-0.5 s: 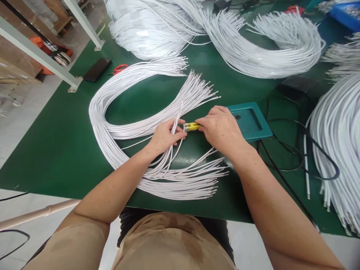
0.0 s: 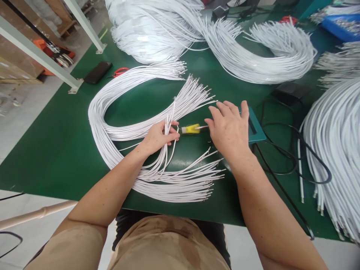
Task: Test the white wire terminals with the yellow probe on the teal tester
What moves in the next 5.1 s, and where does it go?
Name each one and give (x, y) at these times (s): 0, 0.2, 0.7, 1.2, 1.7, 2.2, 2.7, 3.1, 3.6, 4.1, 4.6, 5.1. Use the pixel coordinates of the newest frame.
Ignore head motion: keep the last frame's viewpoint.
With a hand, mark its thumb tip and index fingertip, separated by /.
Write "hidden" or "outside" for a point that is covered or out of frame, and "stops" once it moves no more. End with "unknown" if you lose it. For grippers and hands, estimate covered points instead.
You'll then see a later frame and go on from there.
left hand: (180, 135)/(178, 124) (178, 133)/(176, 125) (177, 135)/(181, 127) (183, 141)/(173, 134) (183, 139)/(172, 134) (183, 139)/(173, 133) (184, 136)/(185, 122) (183, 137)/(182, 125) (183, 138)/(181, 126) (183, 139)/(182, 128) (178, 133)/(178, 120) (178, 136)/(179, 128)
right hand: (207, 118)/(207, 110) (175, 145)/(175, 146) (176, 139)/(176, 148) (178, 131)/(184, 133) (187, 122)/(187, 133) (189, 120)/(186, 135) (184, 127)/(183, 131) (191, 128)/(188, 128) (200, 130)/(195, 129) (206, 120)/(203, 114) (179, 140)/(177, 142) (167, 151)/(172, 154)

